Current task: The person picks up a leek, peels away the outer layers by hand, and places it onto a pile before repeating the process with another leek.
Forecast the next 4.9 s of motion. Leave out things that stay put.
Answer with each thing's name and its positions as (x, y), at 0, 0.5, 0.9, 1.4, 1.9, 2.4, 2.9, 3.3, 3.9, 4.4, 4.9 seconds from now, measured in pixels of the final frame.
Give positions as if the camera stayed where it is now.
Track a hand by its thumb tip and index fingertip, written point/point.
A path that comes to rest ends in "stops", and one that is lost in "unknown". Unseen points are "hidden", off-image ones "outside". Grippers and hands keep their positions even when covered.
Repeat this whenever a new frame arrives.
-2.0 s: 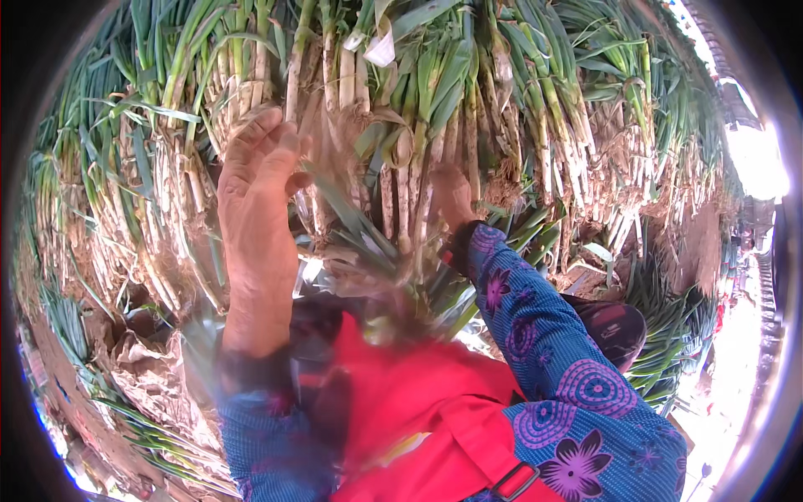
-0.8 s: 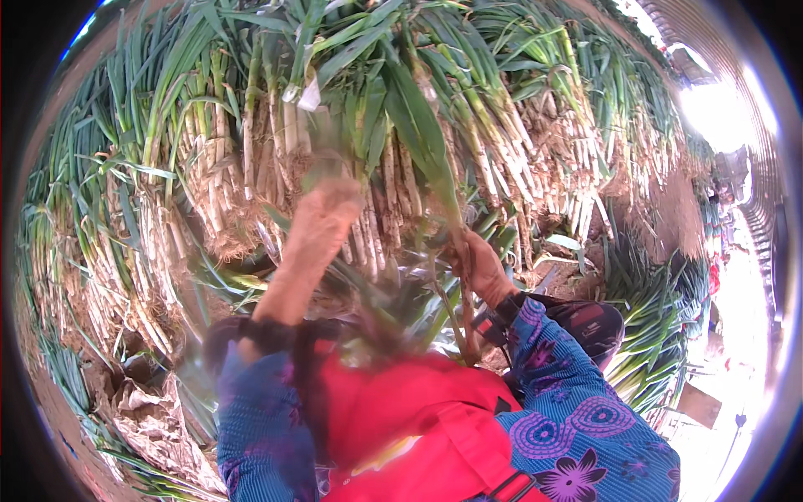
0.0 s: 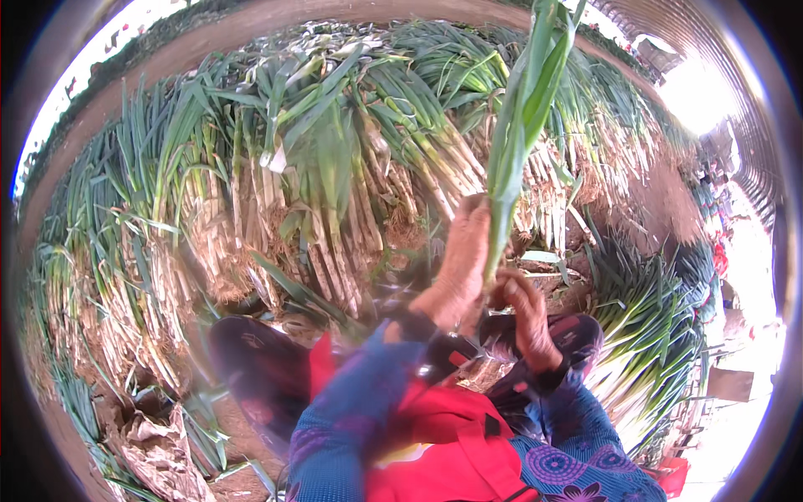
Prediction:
long leek with green leaves: (499, 232) (476, 253) (472, 230) (488, 225) (491, 238) (518, 240) (506, 234) (515, 245) (541, 255) (538, 256) (509, 250)
left hand: (486, 205)/(495, 204) (463, 221)/(482, 227) (484, 235)/(472, 220) (465, 228)/(458, 216) (403, 278)/(388, 268) (398, 307)/(391, 302) (469, 267)/(471, 261) (443, 258)/(445, 268) (230, 292)/(234, 291) (475, 293)/(474, 293) (466, 297)/(463, 297)
right hand: (510, 284)/(494, 277) (503, 185)/(471, 186) (489, 172)/(480, 170) (510, 177)/(509, 183) (561, 186)/(551, 194) (589, 186)/(576, 189) (562, 178)/(553, 184) (584, 183)/(563, 177) (631, 206)/(617, 194) (616, 200)/(600, 187) (574, 186)/(538, 180)

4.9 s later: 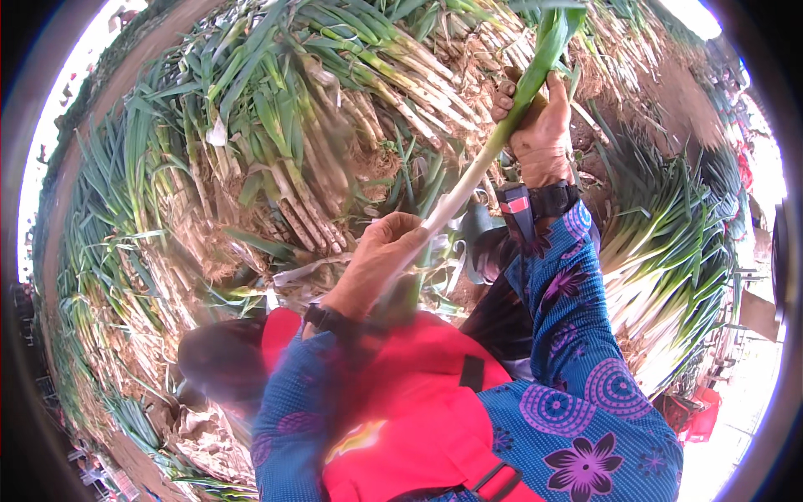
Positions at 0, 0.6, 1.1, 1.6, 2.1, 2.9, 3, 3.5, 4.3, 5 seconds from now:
long leek with green leaves: (483, 163) (473, 169) (470, 174) (462, 184) (483, 176) (494, 173) (496, 173) (515, 159) (466, 158) (443, 139)
left hand: (428, 232)/(429, 230) (426, 246)/(418, 247) (439, 232)/(437, 228) (421, 241)/(418, 243) (266, 239)/(271, 238) (427, 230)/(438, 236) (421, 232)/(433, 239) (278, 278)/(279, 268) (382, 222)/(375, 206) (384, 186)/(381, 166)
right hand: (553, 72)/(503, 72) (552, 68)/(502, 62) (537, 72)/(487, 74) (529, 72)/(486, 78) (571, 75)/(531, 72) (602, 80)/(560, 69) (606, 81)/(562, 68) (635, 94)/(604, 80) (555, 78)/(538, 80) (497, 84)/(472, 79)

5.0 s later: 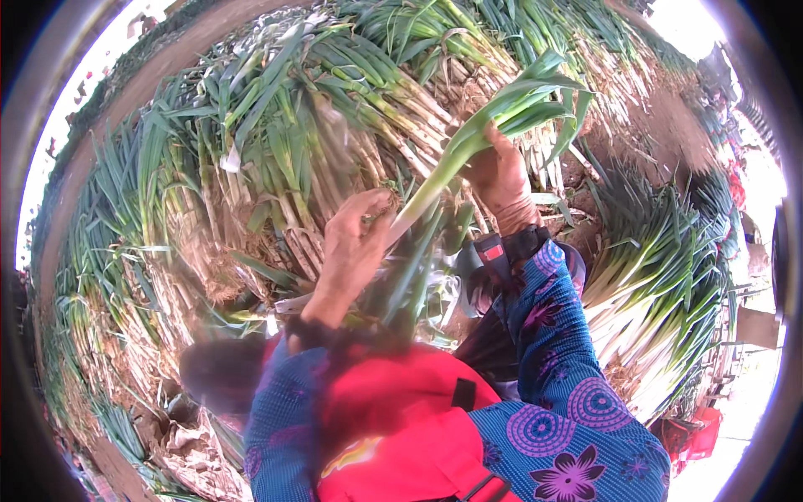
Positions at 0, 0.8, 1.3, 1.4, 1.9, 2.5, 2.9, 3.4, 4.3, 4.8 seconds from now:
long leek with green leaves: (442, 176) (423, 203) (419, 216) (417, 211) (412, 210) (426, 216) (477, 206) (451, 207) (451, 218) (470, 205)
left hand: (388, 217)/(386, 198) (422, 204)/(418, 197) (408, 203)/(407, 193) (402, 204)/(406, 195) (405, 200)/(419, 202) (419, 259)/(423, 255) (343, 296)/(332, 291) (446, 240)/(436, 223) (349, 250)/(339, 246) (201, 277)/(186, 265)
right hand: (491, 126)/(469, 122) (435, 166)/(425, 167) (428, 182)/(422, 175) (430, 181)/(423, 174) (434, 169)/(422, 158) (450, 191)/(413, 180) (526, 120)/(499, 112) (486, 135)/(462, 140) (506, 131)/(499, 141) (554, 139)/(544, 143)

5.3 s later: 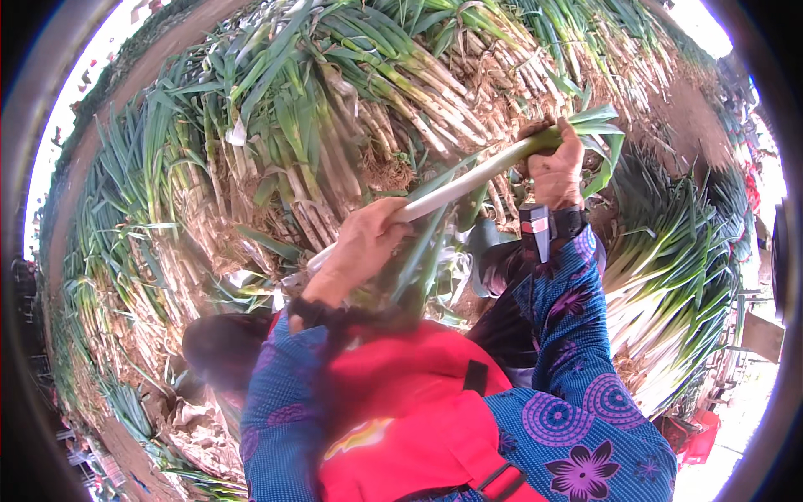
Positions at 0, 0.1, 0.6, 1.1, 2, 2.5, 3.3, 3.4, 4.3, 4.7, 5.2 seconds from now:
long leek with green leaves: (467, 183) (473, 188) (472, 214) (468, 209) (489, 181) (645, 236) (651, 271) (651, 271) hidden hidden hidden
left hand: (406, 227)/(406, 203) (390, 236)/(390, 219) (409, 274)/(398, 261) (397, 261)/(386, 254) (314, 282)/(316, 272) (228, 255)/(230, 261) (355, 254)/(363, 250) (345, 271)/(351, 257) (213, 185)/(219, 181) stops
right hand: (557, 118)/(549, 120) (565, 118)/(556, 120) (555, 108)/(544, 108) (554, 120)/(545, 123) (563, 164)/(570, 140) (727, 192)/(721, 192) (581, 206)/(583, 193) (575, 188)/(574, 179) (333, 195)/(333, 196) (327, 200)/(321, 189) (320, 125)/(318, 139)

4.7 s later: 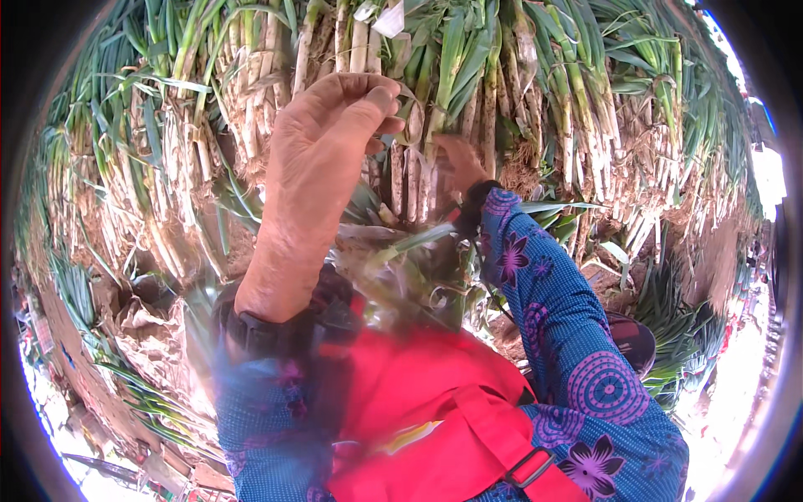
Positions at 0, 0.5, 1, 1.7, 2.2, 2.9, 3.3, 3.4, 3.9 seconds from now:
leek with broad green leaves: (435, 125) (512, 146) (594, 349) (684, 466) (664, 495) outside (293, 219) (260, 257) (532, 460)
left hand: (381, 88)/(393, 88) (378, 96)/(389, 91) (442, 171)/(443, 166) (684, 273)/(671, 246) (700, 226)/(686, 201) (332, 28)/(524, 160) (89, 138)/(180, 119) (99, 137)/(188, 118) (480, 138)/(499, 133)
right hand: (437, 156)/(434, 137) (507, 84)/(492, 96) (558, 231)/(537, 241) (624, 361)/(619, 350) (610, 275)/(560, 278) (489, 227)/(463, 227) (551, 258)/(552, 257) (579, 271)/(582, 275) (537, 224)/(524, 211)

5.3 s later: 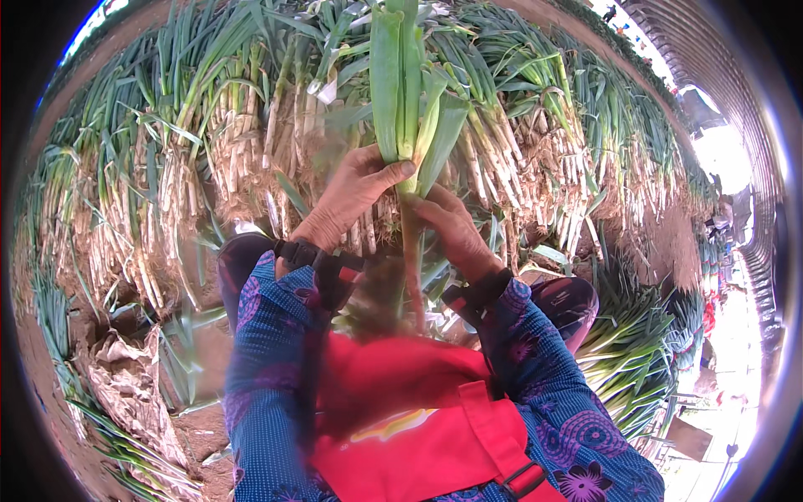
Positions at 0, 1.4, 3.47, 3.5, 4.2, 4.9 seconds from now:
leek with broad green leaves: (408, 188) (388, 185) (315, 165) (315, 166) (322, 173) (278, 176)
left hand: (415, 165)/(419, 155) (379, 112)/(412, 125) (285, 103)/(287, 103) (284, 104)/(286, 103) (268, 100)/(295, 101) (198, 114)/(211, 111)
right hand: (416, 199)/(404, 192) (375, 260)/(374, 267) (353, 220)/(356, 213) (353, 221)/(356, 214) (376, 224)/(368, 226) (533, 227)/(525, 221)

